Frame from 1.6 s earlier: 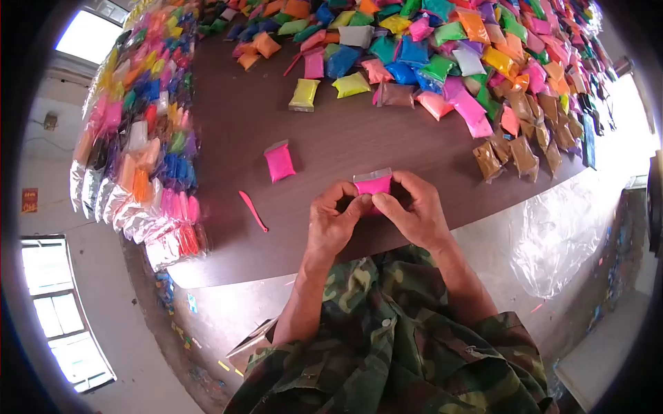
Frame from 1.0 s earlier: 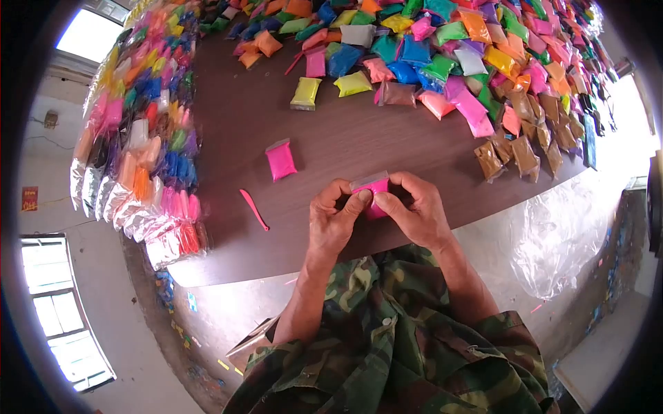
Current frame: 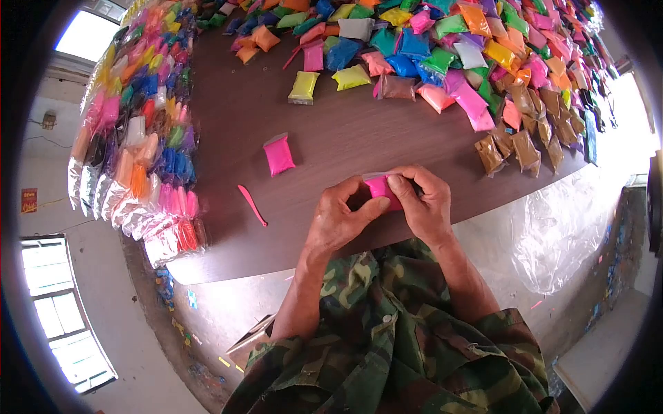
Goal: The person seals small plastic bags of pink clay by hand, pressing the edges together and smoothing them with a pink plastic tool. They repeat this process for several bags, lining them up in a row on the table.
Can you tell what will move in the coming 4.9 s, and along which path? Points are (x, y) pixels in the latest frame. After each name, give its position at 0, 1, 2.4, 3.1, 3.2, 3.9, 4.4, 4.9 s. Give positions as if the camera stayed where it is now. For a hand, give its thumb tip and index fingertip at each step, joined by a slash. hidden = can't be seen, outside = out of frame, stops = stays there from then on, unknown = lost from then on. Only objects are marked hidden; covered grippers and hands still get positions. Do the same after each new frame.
pink clay bag: (380, 189) (369, 179) (379, 193) (373, 190) (374, 187) (378, 198) (366, 184) (375, 190)
left hand: (385, 200)/(374, 196) (379, 196)/(369, 184) (367, 187)/(368, 185) (367, 191)/(366, 186) (366, 190)/(366, 186) (369, 195)/(367, 195) (366, 194)/(363, 186) (369, 186)/(367, 185)
right hand: (391, 179)/(389, 175) (379, 185)/(383, 164) (381, 186)/(386, 181) (380, 190)/(383, 183) (381, 188)/(383, 181) (383, 188)/(381, 182) (382, 189)/(381, 169) (380, 195)/(383, 173)

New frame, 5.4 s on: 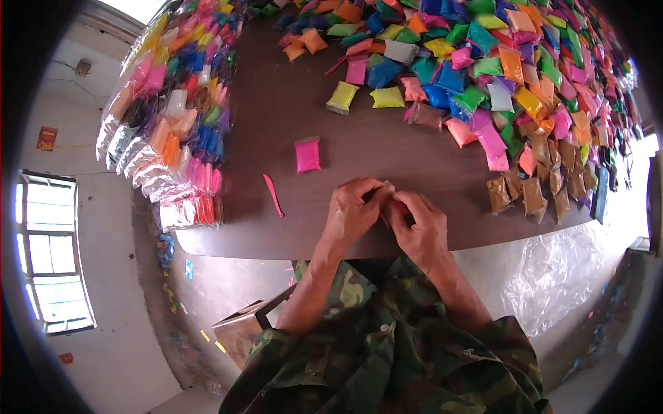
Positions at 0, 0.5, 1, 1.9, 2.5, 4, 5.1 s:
pink clay bag: (395, 205) (378, 208) (377, 206) (379, 205) (377, 204) (378, 206) (383, 204)
pink plastic tool: (273, 195) (272, 191) (282, 184) (368, 204) (367, 189) (369, 190) hidden
left hand: (387, 188)/(383, 186) (273, 196)/(265, 194) (276, 195)/(272, 194) (354, 211)/(360, 199) (358, 190)/(355, 188) (361, 192)/(358, 191) (386, 191)/(381, 189)
right hand: (392, 207)/(397, 196) (383, 218)/(387, 203) (378, 228)/(381, 206) (382, 230)/(380, 216) stops

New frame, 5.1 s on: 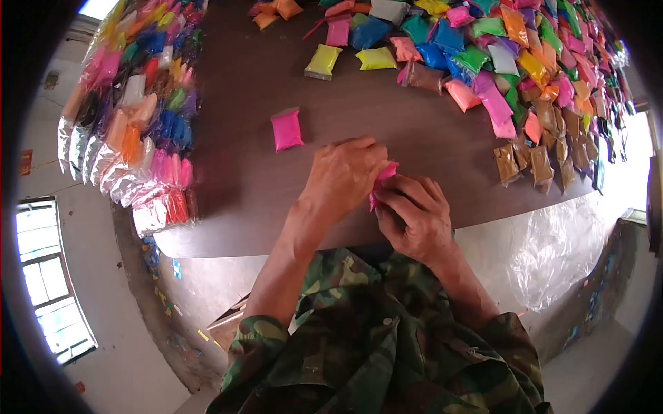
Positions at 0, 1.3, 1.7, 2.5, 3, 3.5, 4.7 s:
pink clay bag: (383, 180) (372, 190) (370, 190) (366, 189) (366, 192) (364, 193) (354, 198)
pink plastic tool: hidden hidden hidden hidden (347, 193) (333, 188) (273, 186)
left hand: (385, 164)/(378, 162) (353, 193)/(346, 193) (349, 200)/(345, 200) (350, 213)/(347, 214) (340, 201)/(336, 202) (329, 199)/(325, 200) (273, 191)/(269, 196)
right hand: (384, 206)/(381, 193) (380, 202)/(382, 190) (378, 201)/(382, 188) (378, 195)/(382, 185) (378, 194)/(382, 186) (376, 196)/(381, 186) (351, 236)/(355, 198)

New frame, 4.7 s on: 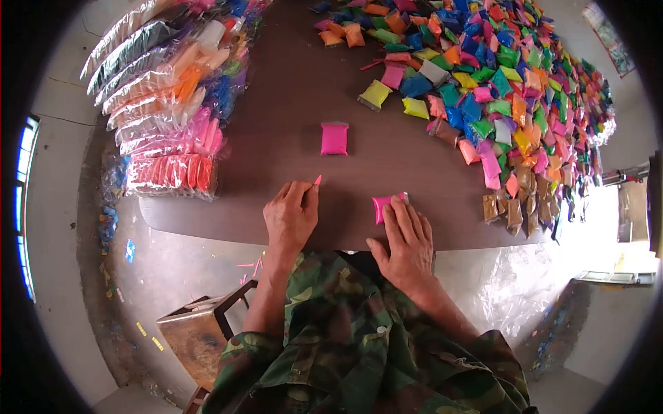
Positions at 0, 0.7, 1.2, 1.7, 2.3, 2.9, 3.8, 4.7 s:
pink clay bag: (386, 208) (386, 207) (387, 205) (394, 204) (393, 194) (397, 195) (398, 190) (362, 140)
right hand: (374, 240)/(389, 207) (375, 239)/(389, 206) (376, 237)/(394, 204) (389, 232)/(401, 200) (402, 217)/(403, 194) (392, 230)/(404, 195) (395, 224)/(401, 196) (366, 163)/(365, 142)

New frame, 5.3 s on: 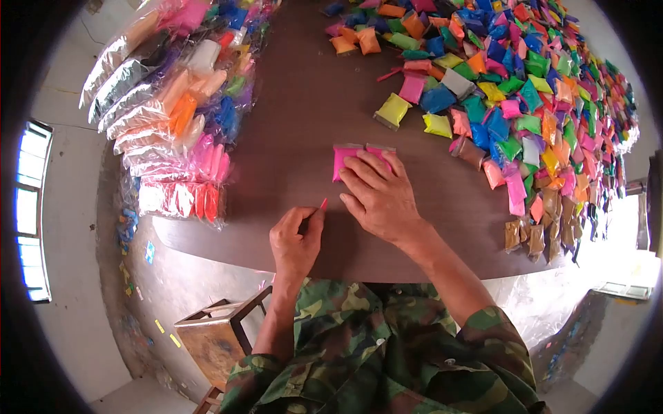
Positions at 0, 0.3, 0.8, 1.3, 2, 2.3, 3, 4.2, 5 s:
pink plastic tool: (323, 204) (330, 157) (337, 131) (352, 134) (341, 148) (337, 161) (346, 139) (337, 91) (337, 95)
left hand: (318, 210)/(314, 211) (321, 159)/(318, 156) (331, 132)/(327, 130) (348, 133)/(343, 131) (332, 148)/(328, 146) (333, 159)/(329, 158) (340, 139)/(333, 141) (330, 95)/(327, 97) (331, 99)/(327, 100)
right hand: (349, 195)/(345, 172) (354, 187)/(346, 171) (359, 183)/(348, 167) (359, 183)/(354, 168) (359, 184)/(352, 170) (360, 183)/(353, 169) (359, 183)/(350, 170) (412, 55)/(417, 37) (395, 77)/(394, 58)

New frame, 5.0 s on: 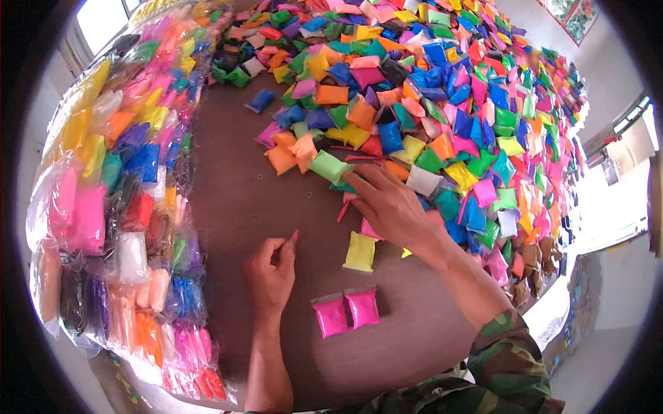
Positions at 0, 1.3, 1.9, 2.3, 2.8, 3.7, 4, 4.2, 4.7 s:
pink plastic tool: (295, 236) (294, 237) (294, 235) (294, 236) (294, 238) (293, 235) (288, 233) (282, 239) (417, 354)
pink clay bag: (367, 76) (361, 114) (417, 159) (432, 278) (427, 329) (421, 331) (422, 328) (431, 331) (429, 350)
left hand: (289, 244)/(285, 245) (288, 244)/(286, 245) (288, 244)/(285, 244) (288, 243)/(284, 244) (289, 245)/(285, 245) (288, 241)/(283, 243) (283, 239)/(278, 239) (279, 249)/(277, 252) (411, 360)/(409, 356)
right hand: (357, 204)/(352, 179) (365, 121)/(361, 112) (430, 160)/(427, 147) (439, 269)/(439, 269) (426, 320)/(440, 320) (420, 342)/(426, 331) (425, 346)/(429, 327) (425, 351)/(433, 333) (422, 369)/(430, 356)

